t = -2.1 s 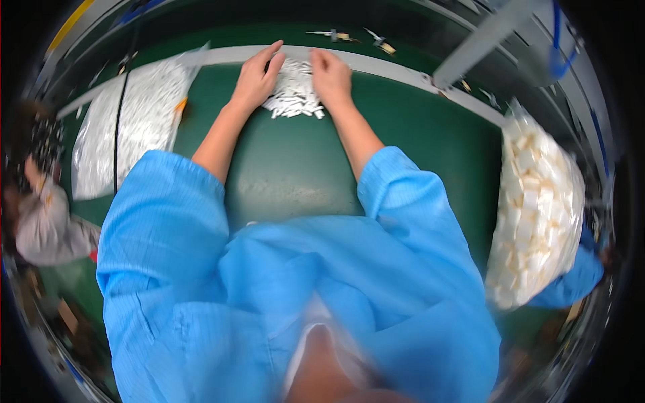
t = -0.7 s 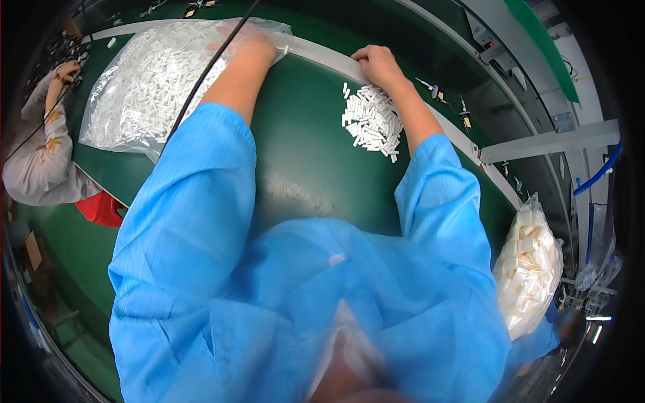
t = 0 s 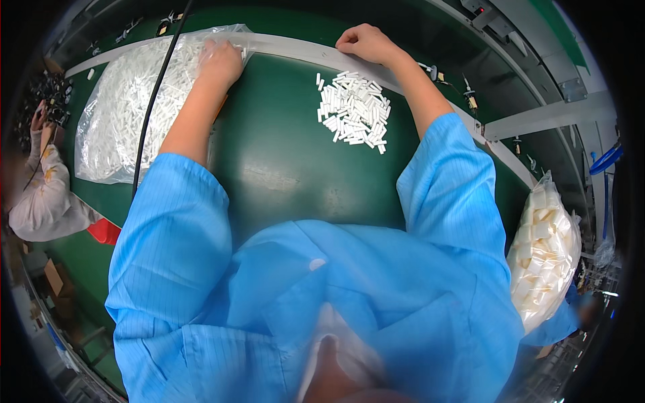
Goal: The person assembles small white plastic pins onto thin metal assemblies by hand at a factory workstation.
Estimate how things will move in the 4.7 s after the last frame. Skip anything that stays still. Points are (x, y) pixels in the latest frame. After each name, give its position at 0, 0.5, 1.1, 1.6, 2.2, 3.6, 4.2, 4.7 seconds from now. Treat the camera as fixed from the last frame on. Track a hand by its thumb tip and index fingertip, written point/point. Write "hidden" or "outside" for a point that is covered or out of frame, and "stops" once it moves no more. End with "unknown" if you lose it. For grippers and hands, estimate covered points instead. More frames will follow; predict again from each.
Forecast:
thin metal shaft assembly: hidden hidden hidden hidden hidden hidden outside (283, 25)
small white plastic pin: hidden hidden hidden hidden (374, 82) (376, 62) (375, 60) (369, 57)
left hand: (236, 48)/(225, 47) (241, 46)/(225, 45) (236, 54)/(224, 33) (235, 61)/(228, 57) (237, 83)/(225, 82) outside (265, 2)/outside (280, 25)/(280, 20)
right hand: (340, 48)/(339, 46) (363, 57)/(362, 53) (385, 85)/(384, 80) (380, 87)/(379, 83) (376, 80)/(380, 79) (378, 68)/(377, 61) (374, 66)/(374, 61) (368, 63)/(368, 60)

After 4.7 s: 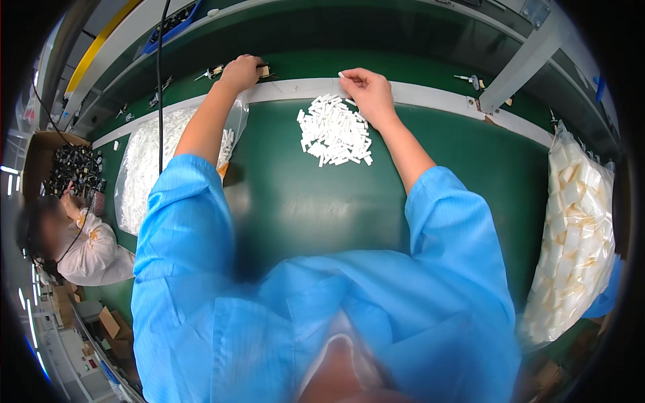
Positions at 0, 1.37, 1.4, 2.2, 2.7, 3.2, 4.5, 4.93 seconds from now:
thin metal shaft assembly: (260, 71) (327, 35) (333, 37) (343, 52) (422, 74) stops
thin metal shaft assembly: (212, 72) (212, 72) (212, 72) (212, 72) (245, 53) (295, 32) (339, 41) (340, 42)
small white plastic pin: (341, 75) (343, 60) (348, 57) hidden hidden hidden hidden hidden
small white plastic pin: hidden hidden hidden hidden hidden (330, 72) (350, 49) (351, 51)
left hand: (260, 70)/(260, 65) (331, 31)/(340, 30) (333, 31)/(342, 30) (350, 45)/(349, 43) (262, 46)/(263, 34) (288, 25)/(302, 24) (336, 36)/(350, 37) (341, 43)/(350, 38)
right hand: (341, 81)/(342, 77) (346, 68)/(347, 69) (348, 66)/(348, 68) (359, 82)/(359, 79) (360, 103)/(361, 96) (333, 75)/(333, 71) (353, 55)/(357, 53) (357, 57)/(360, 56)

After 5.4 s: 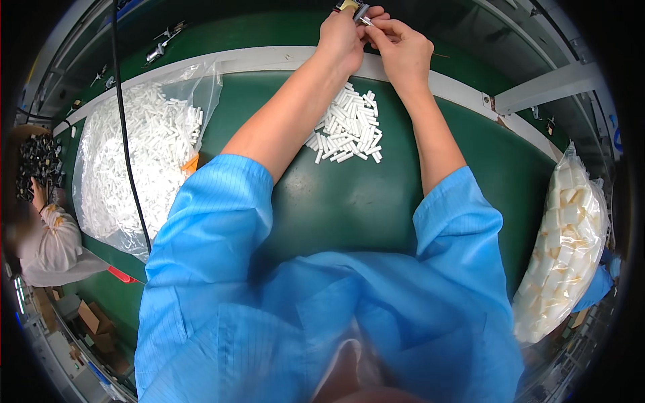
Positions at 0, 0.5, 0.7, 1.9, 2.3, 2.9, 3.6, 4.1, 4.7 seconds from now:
thin metal shaft assembly: (356, 10) (359, 10) (363, 12) hidden (466, 75) stops
thin metal shaft assembly: (171, 31) (171, 31) (171, 31) (201, 18) (349, 5) (331, 8) (364, 14) (362, 16) (376, 17)
small white plastic pin: hidden hidden hidden (344, 51) (350, 39) (344, 40) (371, 23) (374, 23) (378, 25)
left hand: (348, 4)/(368, 7) (352, 4)/(368, 8) (355, 1)/(367, 5) (203, 17)/(203, 11) outside outside (355, 4)/(365, 10) (356, 3)/(366, 9) (366, 2)/(372, 7)
right hand: (369, 28)/(372, 23) (368, 29)/(372, 24) (367, 30)/(372, 24) (348, 58)/(349, 53) (349, 45)/(348, 44) (348, 48)/(348, 49) (381, 27)/(377, 29) (377, 32)/(381, 29) (377, 35)/(382, 31)

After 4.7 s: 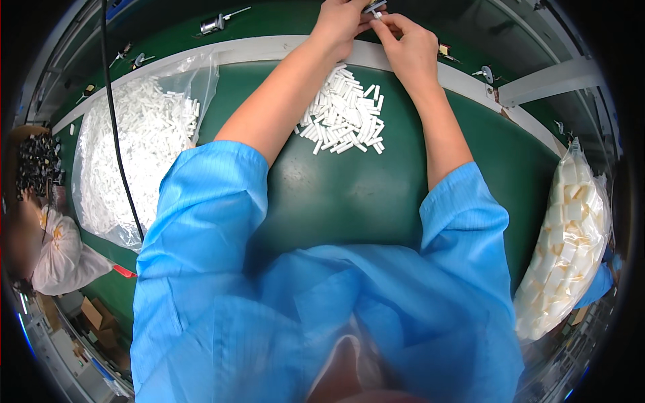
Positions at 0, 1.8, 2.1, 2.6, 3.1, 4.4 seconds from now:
thin metal shaft assembly: (373, 5) (471, 64) stops
thin metal shaft assembly: (213, 24) (326, 0) (335, 11) (336, 13) (356, 12) (431, 43)
thin metal shaft assembly: (139, 59) (139, 59) (139, 59) (139, 59) (139, 59) (179, 44)
small white plastic pin: hidden (361, 38) (357, 39) (357, 39) (369, 16) hidden
left hand: outside outside outside outside outside (189, 25)/(179, 28)
right hand: (376, 25)/(381, 21) (360, 41)/(360, 44) (356, 43)/(355, 47) (358, 42)/(357, 46) (375, 23)/(375, 23) (339, 62)/(339, 58)

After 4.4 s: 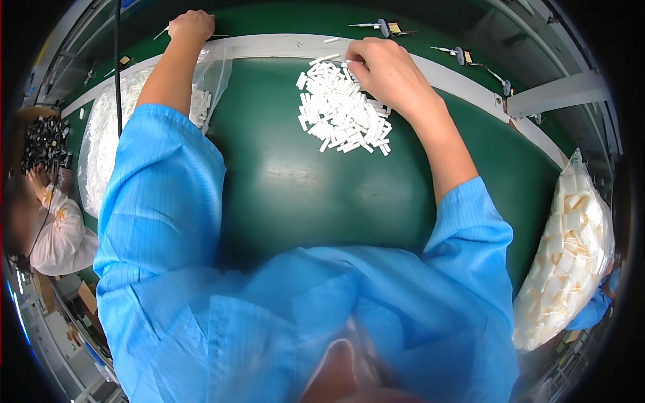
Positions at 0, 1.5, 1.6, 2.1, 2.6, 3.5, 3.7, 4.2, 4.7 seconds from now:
thin metal shaft assembly: (200, 33) (355, 15) (372, 9) (379, 13) (367, 9) (383, 17) stops
thin metal shaft assembly: (165, 29) (165, 29) (165, 29) (165, 29) (165, 29) (287, 4) (337, 4) (330, 1) (365, 4)
small white plastic pin: (346, 64) (376, 25) (389, 19) (385, 17) hidden hidden hidden hidden hidden
small white plastic pin: hidden hidden hidden hidden hidden (365, 62) (377, 47) (366, 30) (379, 15)
left hand: (210, 16)/(199, 18) outside outside outside (381, 6)/(376, 1) outside outside outside outside
right hand: (356, 62)/(356, 59) (380, 31)/(375, 31) (391, 25)/(387, 24) (380, 29)/(386, 24) (339, 47)/(337, 43) (379, 65)/(376, 58) (383, 54)/(381, 46) (366, 37)/(367, 34) (385, 25)/(381, 25)

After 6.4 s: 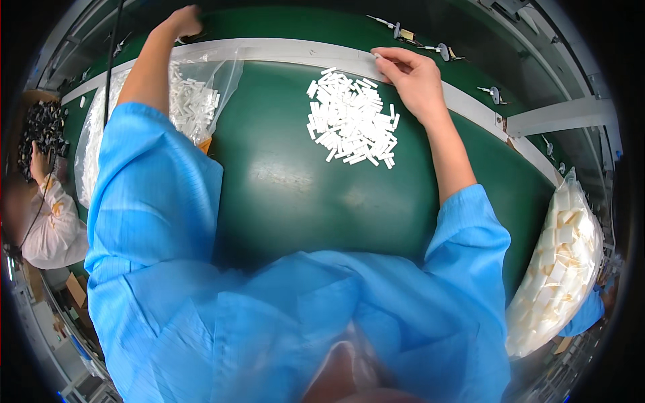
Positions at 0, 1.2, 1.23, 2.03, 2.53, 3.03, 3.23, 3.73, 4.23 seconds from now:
pile of white pins: (351, 118) (351, 118) (351, 118) (351, 118) (351, 118) (351, 118) (351, 118) (365, 125) (370, 142)
thin metal shaft assembly: (187, 30) (390, 9) (389, 11) (398, 28) (411, 31) (430, 34) (433, 39) (444, 61) (444, 61)
small white plastic pin: (377, 55) (393, 43) (394, 42) (404, 34) hidden hidden hidden hidden hidden
left hand: (208, 18)/(213, 10) outside outside (394, 9)/(403, 11) (401, 20)/(411, 24) (439, 43)/(429, 28) outside (352, 90)/(344, 61) (401, 87)/(401, 81)
right hand: (389, 62)/(385, 54) (387, 47)/(385, 45) (389, 47)/(387, 46) (405, 44)/(401, 43) (400, 47)/(407, 43) (386, 41)/(393, 35) (377, 39)/(382, 37) (376, 85)/(377, 77) (395, 90)/(395, 83)

